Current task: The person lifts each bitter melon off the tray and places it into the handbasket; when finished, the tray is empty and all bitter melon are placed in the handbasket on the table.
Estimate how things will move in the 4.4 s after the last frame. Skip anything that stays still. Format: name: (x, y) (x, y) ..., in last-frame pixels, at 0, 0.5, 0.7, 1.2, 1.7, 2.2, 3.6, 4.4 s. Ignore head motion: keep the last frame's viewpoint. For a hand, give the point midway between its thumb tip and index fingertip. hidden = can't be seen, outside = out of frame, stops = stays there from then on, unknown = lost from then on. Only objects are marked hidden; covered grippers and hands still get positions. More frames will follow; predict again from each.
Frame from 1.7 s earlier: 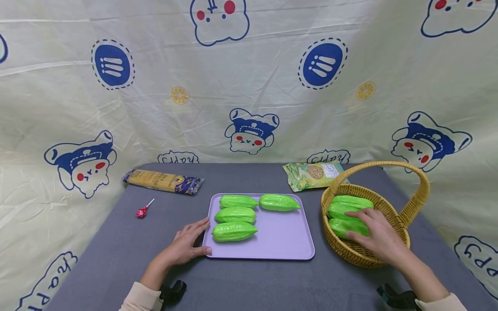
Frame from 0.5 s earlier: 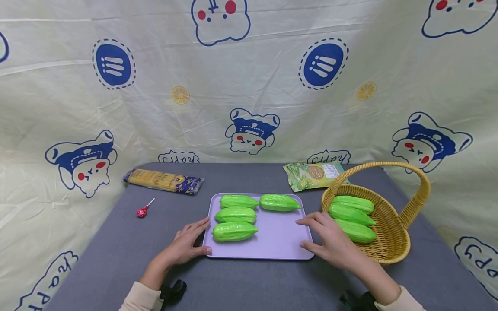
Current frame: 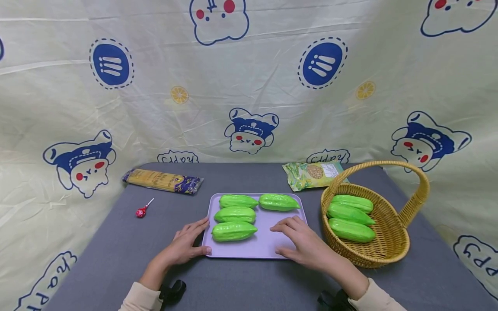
green bitter melon: (233, 231) (233, 231) (233, 231) (233, 231) (233, 231) (233, 231) (246, 237) (244, 239)
right hand: (282, 239) (264, 239) (260, 239) (248, 234) (241, 232) (241, 232) (258, 234) (256, 237)

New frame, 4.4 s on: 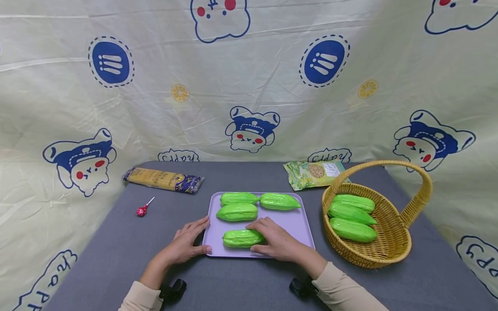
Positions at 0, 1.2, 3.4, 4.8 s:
green bitter melon: (244, 238) (268, 223) (364, 237) (363, 246)
right hand: (257, 237) (280, 221) (375, 236) (371, 243)

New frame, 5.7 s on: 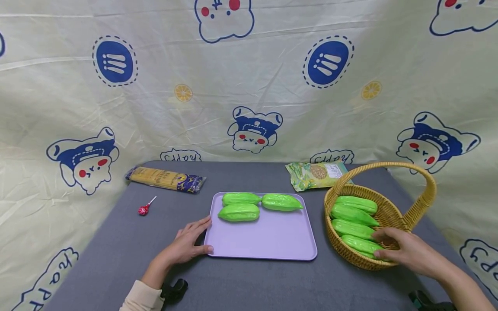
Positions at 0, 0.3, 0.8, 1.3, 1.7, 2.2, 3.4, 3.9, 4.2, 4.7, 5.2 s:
right hand: (376, 243) (373, 236) (354, 231) (323, 228) (303, 228) (282, 221) (255, 213) stops

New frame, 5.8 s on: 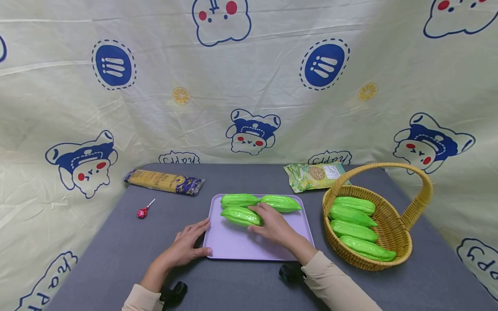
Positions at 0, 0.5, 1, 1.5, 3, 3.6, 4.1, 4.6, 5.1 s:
green bitter melon: (242, 217) (252, 217) (269, 217) (293, 216) (376, 224) (385, 224) (388, 223) (385, 225) (386, 227)
right hand: (257, 216) (266, 217) (283, 218) (308, 219) (387, 227) (397, 227) stops

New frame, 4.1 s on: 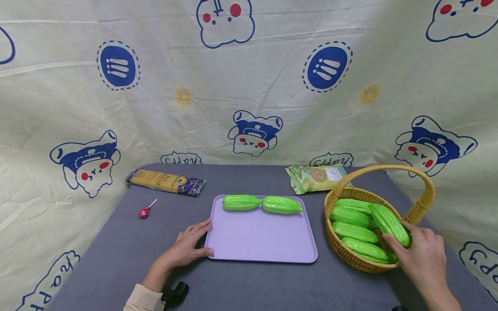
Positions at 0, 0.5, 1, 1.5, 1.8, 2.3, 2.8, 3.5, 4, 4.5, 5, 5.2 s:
right hand: (400, 229) (398, 228) (399, 232) (399, 232) (400, 231) (401, 231) (398, 231) (397, 230) (381, 223) (353, 220) (326, 217) (317, 216)

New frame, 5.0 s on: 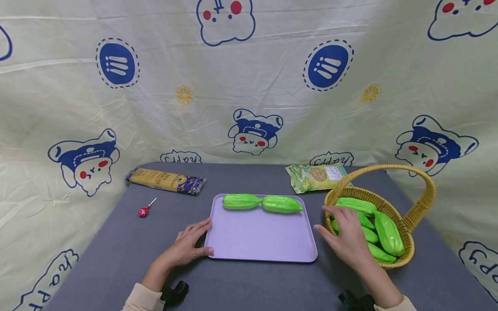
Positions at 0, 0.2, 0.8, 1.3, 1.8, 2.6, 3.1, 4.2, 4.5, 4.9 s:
green bitter melon: (282, 204) (282, 204) (282, 204) (282, 204) (281, 204) (281, 204) (281, 202) (290, 205) (302, 207) (325, 214)
right hand: (327, 217) (317, 215) (301, 208) (293, 202) (290, 201) (292, 201) (292, 199) (304, 203) (315, 206) (338, 214)

